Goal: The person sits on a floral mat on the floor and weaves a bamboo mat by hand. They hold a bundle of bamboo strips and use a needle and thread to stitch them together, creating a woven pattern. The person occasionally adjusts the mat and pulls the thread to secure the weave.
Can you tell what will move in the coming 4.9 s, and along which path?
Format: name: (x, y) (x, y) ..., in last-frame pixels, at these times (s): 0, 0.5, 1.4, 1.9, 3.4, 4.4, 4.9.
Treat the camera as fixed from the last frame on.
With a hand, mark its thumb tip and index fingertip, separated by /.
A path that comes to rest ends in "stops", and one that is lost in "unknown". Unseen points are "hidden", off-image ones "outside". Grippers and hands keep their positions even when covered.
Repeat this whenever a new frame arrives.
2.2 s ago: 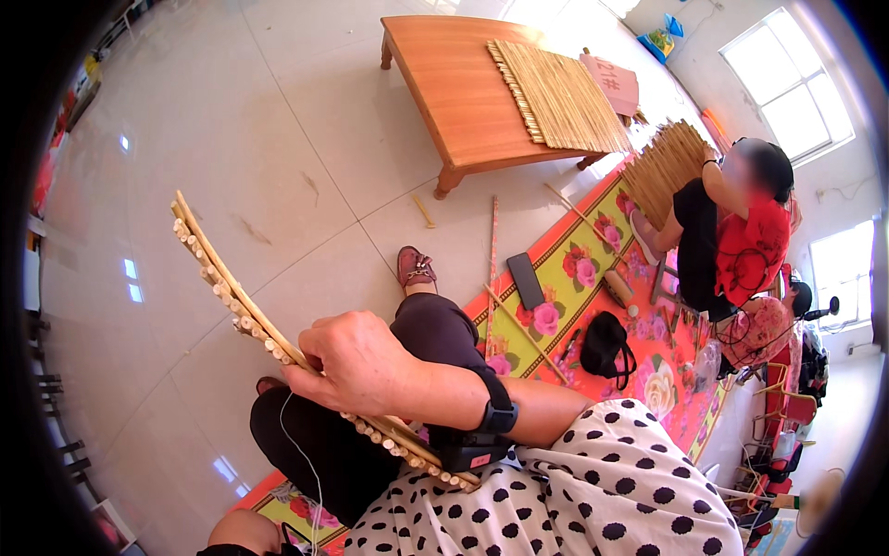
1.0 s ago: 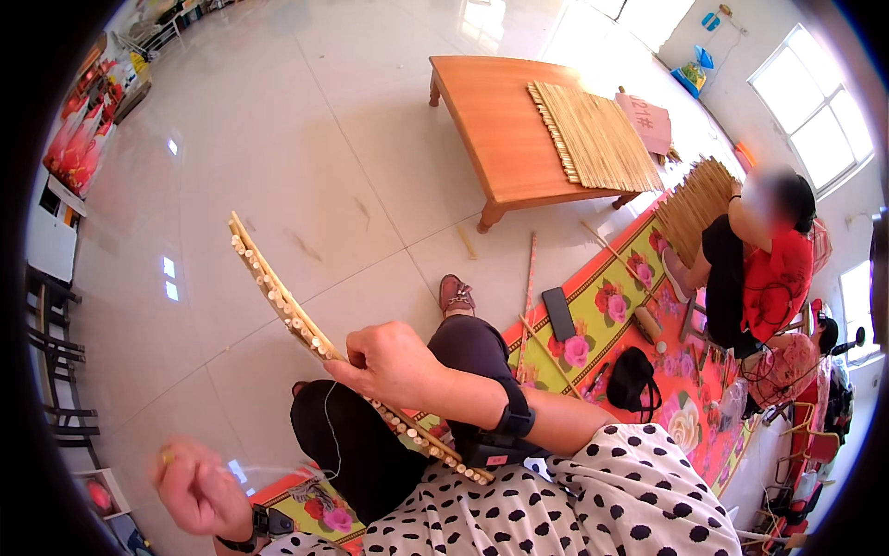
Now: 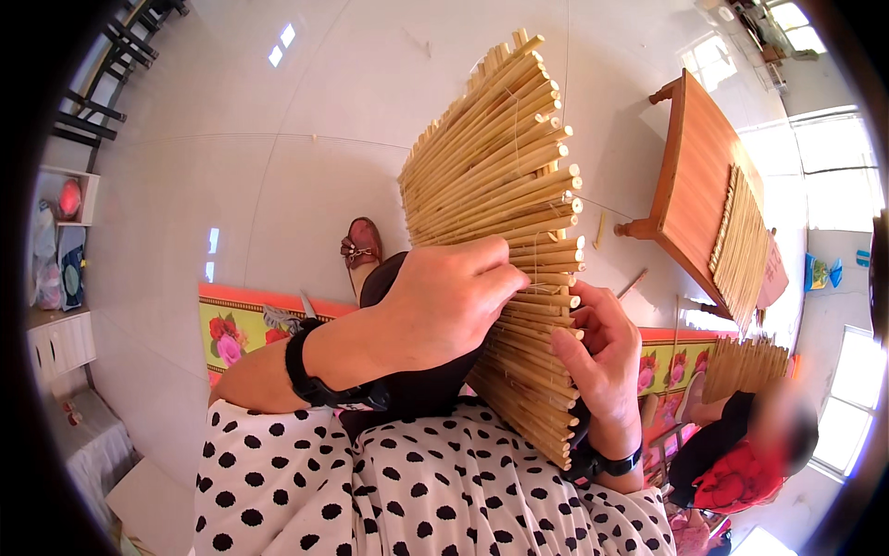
bamboo stick mat: (500, 236) (498, 237) (497, 236) (503, 241) (518, 252) (521, 261) (508, 249)
needle with white thread: (533, 278) (533, 278) (530, 279) (513, 284) (421, 299) (421, 302) (449, 316)
left hand: (504, 291)/(519, 284) (502, 293)/(517, 285) (494, 296)/(505, 288) (489, 290)/(502, 287) (406, 296)/(408, 290) (420, 288)/(417, 288) (460, 284)/(461, 276)
right hand: (552, 335)/(566, 289) (555, 333)/(565, 298) (551, 333)/(559, 294) (528, 340)/(541, 301) (499, 357)/(519, 299) (494, 364)/(515, 302) (502, 339)/(519, 306)

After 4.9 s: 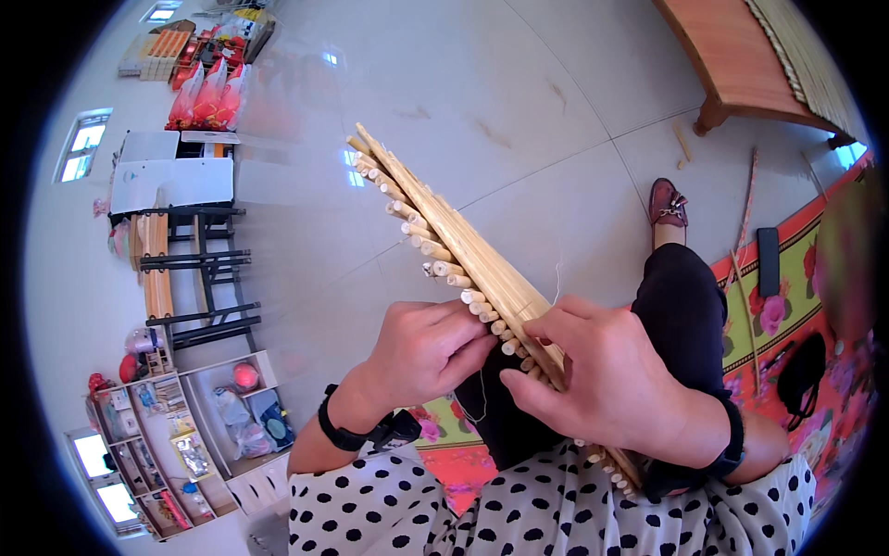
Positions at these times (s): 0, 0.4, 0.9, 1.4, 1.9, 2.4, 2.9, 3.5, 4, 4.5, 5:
bamboo stick mat: (493, 299) (489, 297) (497, 293) (493, 290) (490, 287) (491, 279) (492, 284) (498, 279) (500, 281) (502, 284) (503, 300)
needle with white thread: (483, 373) (490, 373) (494, 366) (491, 362) (492, 360) (494, 366) (488, 363) (488, 357) (489, 354) (484, 359) (459, 368)
left hand: (486, 341)/(479, 337) (495, 347)/(479, 344) (500, 354)/(488, 345) (491, 357)/(503, 339) (492, 353)/(495, 339) (503, 344)/(500, 337) (492, 349)/(488, 342) (466, 361)/(471, 356) (472, 351)/(475, 345) (484, 346)/(476, 346) (451, 357)/(453, 352)
right hand: (522, 381)/(537, 339) (521, 363)/(559, 361) (523, 360)/(566, 353) (533, 371)/(554, 341) (525, 376)/(546, 330) (529, 380)/(542, 325) (525, 384)/(539, 329) (524, 379)/(541, 335) (523, 381)/(540, 340) (514, 389)/(535, 343) (515, 435)/(521, 352)

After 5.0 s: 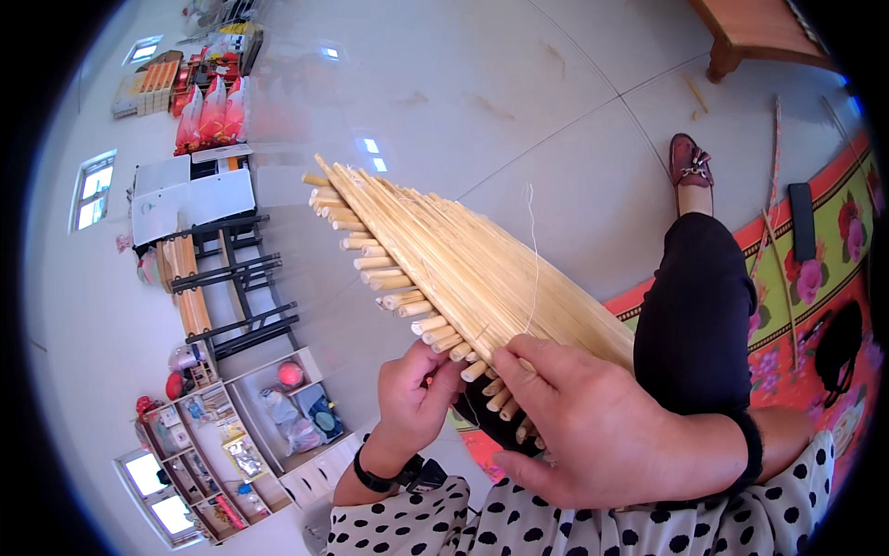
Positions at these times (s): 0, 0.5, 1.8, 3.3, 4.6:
bamboo stick mat: (489, 306) (488, 313) (374, 388) (498, 363) (487, 331)
needle with white thread: (463, 370) (449, 383) (423, 391) (479, 404) (507, 353)
left hand: (453, 360)/(456, 354) (440, 368)/(443, 360) (336, 467)/(274, 418) (436, 343)/(397, 278) (497, 328)/(501, 314)
right hand: (506, 448)/(512, 360) (508, 471)/(508, 381) (499, 503)/(431, 493) (568, 450)/(527, 414) (568, 407)/(531, 339)

